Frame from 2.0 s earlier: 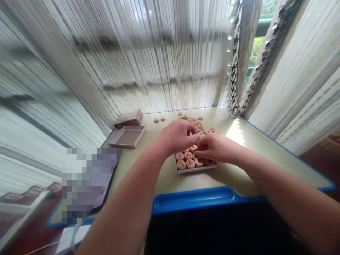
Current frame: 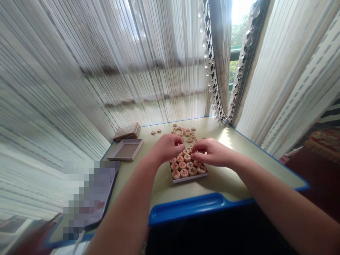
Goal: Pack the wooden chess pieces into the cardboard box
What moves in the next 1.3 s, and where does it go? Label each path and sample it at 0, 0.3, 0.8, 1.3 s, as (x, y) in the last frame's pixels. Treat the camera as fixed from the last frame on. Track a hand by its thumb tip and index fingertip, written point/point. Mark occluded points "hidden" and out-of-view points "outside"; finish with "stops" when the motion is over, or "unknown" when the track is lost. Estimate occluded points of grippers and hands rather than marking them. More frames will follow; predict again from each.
left hand: (182, 147)/(182, 150) (176, 139)/(177, 140) (164, 141)/(169, 136) (167, 141)/(172, 139)
right hand: (192, 156)/(193, 157) (200, 140)/(199, 139) (202, 138)/(199, 138) (197, 139)/(193, 138)

